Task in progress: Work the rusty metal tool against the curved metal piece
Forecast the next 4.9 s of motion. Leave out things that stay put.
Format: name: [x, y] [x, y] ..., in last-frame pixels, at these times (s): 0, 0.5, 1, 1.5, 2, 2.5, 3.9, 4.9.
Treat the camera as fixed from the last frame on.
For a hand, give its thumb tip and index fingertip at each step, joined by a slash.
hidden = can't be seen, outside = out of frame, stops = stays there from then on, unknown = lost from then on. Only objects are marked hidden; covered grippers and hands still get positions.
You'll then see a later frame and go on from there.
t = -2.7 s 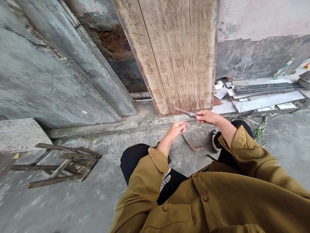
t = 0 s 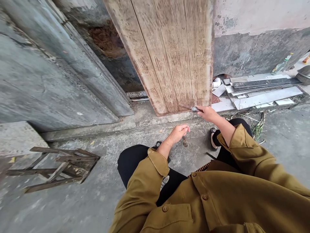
rusty rod tool with wire coil: [195, 109] [194, 125] [193, 106] [199, 140] [189, 118] [192, 119] [197, 105] [208, 93]
curved metal sickle: [185, 142] [180, 142] [186, 136] [179, 156] [187, 142] [187, 142] [183, 140] [189, 143]
left hand: [190, 128]/[189, 133] [188, 128]/[189, 131] [185, 126]/[187, 126] [188, 134]/[189, 137] [189, 127]/[190, 126] [189, 132]/[188, 135] [185, 132]/[184, 122] [174, 148]/[178, 150]
right hand: [197, 113]/[195, 110] [198, 129]/[190, 127] [194, 111]/[189, 104] [206, 140]/[198, 141] [191, 121]/[184, 117] [196, 121]/[193, 118] [200, 110]/[193, 108] [206, 96]/[203, 94]

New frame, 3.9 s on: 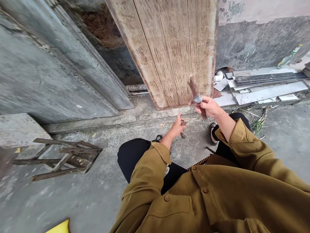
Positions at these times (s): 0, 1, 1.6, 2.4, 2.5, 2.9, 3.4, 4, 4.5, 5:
rusty rod tool with wire coil: [198, 99] [209, 86] [191, 99] [194, 122] [195, 113] [191, 110] [191, 126] [186, 107] [178, 115] [174, 121]
curved metal sickle: [183, 135] [199, 148] stops
white work glove: [167, 172] [167, 172] [167, 172] [167, 172] [167, 172] [167, 172] [167, 172] [167, 172] [167, 172] [154, 182]
left hand: [185, 126]/[184, 117] [173, 142]/[177, 144] [187, 119]/[189, 123] [190, 124]/[190, 129] [189, 122]/[192, 123] [188, 123]/[188, 123] [190, 125]/[190, 124] [137, 160]/[137, 149] [133, 191]/[129, 178] [138, 188]/[138, 183]
right hand: [201, 105]/[194, 102] [208, 90]/[205, 88] [190, 103]/[187, 100] [201, 124]/[198, 127] [199, 115]/[197, 119] [195, 113]/[196, 115] [197, 128]/[195, 130] [189, 111]/[186, 111] [179, 121]/[180, 122] [176, 127]/[177, 127]

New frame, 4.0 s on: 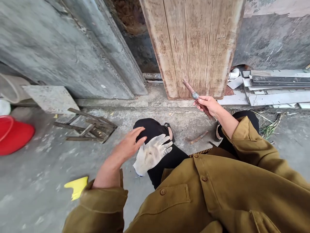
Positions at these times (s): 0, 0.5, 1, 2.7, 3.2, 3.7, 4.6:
rusty rod tool with wire coil: [196, 96] [187, 103] [182, 107] [182, 112] [183, 110] [185, 101] [202, 110]
white work glove: [151, 154] [151, 154] [158, 153] [191, 112] [187, 104] [184, 102] [180, 98]
left hand: [146, 137]/[146, 129] [139, 162]/[137, 152] [143, 160]/[144, 157] [190, 112]/[188, 113] unknown
right hand: [197, 100]/[195, 101] [187, 108]/[188, 110] [183, 113]/[184, 114] [185, 119]/[183, 117] [184, 119]/[181, 114] [184, 108]/[184, 108] [207, 110]/[209, 110]

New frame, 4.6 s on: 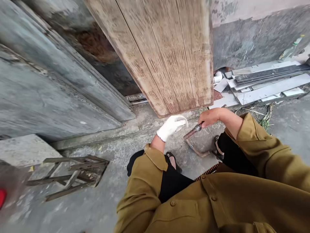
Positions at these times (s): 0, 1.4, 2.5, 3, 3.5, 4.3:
rusty rod tool with wire coil: [198, 128] [192, 118] [189, 110] [196, 119] [192, 107] [192, 114]
curved metal sickle: [197, 152] [202, 147] [198, 135] [195, 134] stops
white work glove: [172, 126] [177, 135] [175, 135] [176, 138] [174, 134] [173, 134]
left hand: [188, 121]/[188, 126] [190, 130]/[192, 134] [189, 128]/[191, 131] [192, 136]/[193, 140] [188, 127]/[189, 131] [189, 128]/[191, 132]
right hand: [204, 127]/[205, 127] [195, 123]/[199, 124] [190, 114]/[194, 116] [200, 121]/[202, 119] [192, 111]/[196, 114] [193, 119]/[196, 121]

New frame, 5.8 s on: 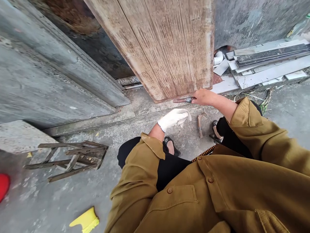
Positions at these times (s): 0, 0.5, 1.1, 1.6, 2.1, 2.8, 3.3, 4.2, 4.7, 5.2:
rusty rod tool with wire coil: [189, 100] [186, 94] [198, 117] [189, 81] [194, 103] [191, 95] [186, 103] [197, 72] [196, 75] [197, 88]
curved metal sickle: [200, 124] [200, 124] [197, 126] [196, 123] [192, 118] [196, 121] [192, 118] stops
white work glove: [172, 118] [169, 117] [168, 118] [170, 117] [166, 116] [172, 120] [167, 118] [171, 118] stops
left hand: [191, 115]/[191, 121] [185, 109]/[185, 115] [185, 113]/[184, 118] [187, 112]/[187, 117] [182, 112]/[184, 114] [189, 119]/[190, 121] [184, 110]/[185, 113] [182, 107]/[190, 110] [186, 112]/[187, 113] [182, 115]/[182, 115]
right hand: [193, 103]/[196, 104] [188, 99]/[192, 101] [202, 117]/[205, 116] [189, 87]/[193, 91] [198, 107]/[201, 105] [192, 98]/[196, 97] [189, 109]/[193, 110] [194, 76]/[198, 80] [198, 81]/[200, 82] [200, 91]/[202, 88]

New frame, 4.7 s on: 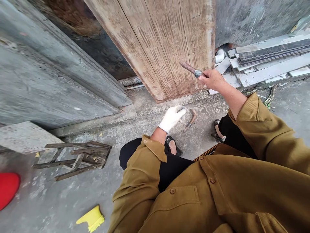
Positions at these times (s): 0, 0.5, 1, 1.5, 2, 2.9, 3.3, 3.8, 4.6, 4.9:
rusty rod tool with wire coil: [198, 73] [198, 87] [206, 117] [200, 99] [195, 98] [190, 92] [200, 118] [189, 91] [195, 114] [187, 90]
white work glove: [172, 118] [172, 120] [169, 118] [172, 118] [174, 118] [179, 121] [170, 117] [177, 120] [171, 117] [175, 119]
left hand: [187, 110]/[189, 112] [184, 114]/[183, 114] [183, 113]/[185, 114] [183, 104]/[188, 105] [188, 113]/[190, 115] [196, 119]/[197, 122] [186, 112]/[187, 115] [193, 117]/[194, 121] [187, 114]/[187, 115] [193, 116]/[193, 120]
right hand: [199, 79]/[202, 81] [201, 90]/[203, 86] [211, 118]/[211, 118] [205, 103]/[204, 106] [200, 101]/[200, 99] [194, 95]/[196, 98] [206, 120]/[208, 119] [191, 95]/[195, 99] [201, 118]/[203, 118] [191, 96]/[193, 99]

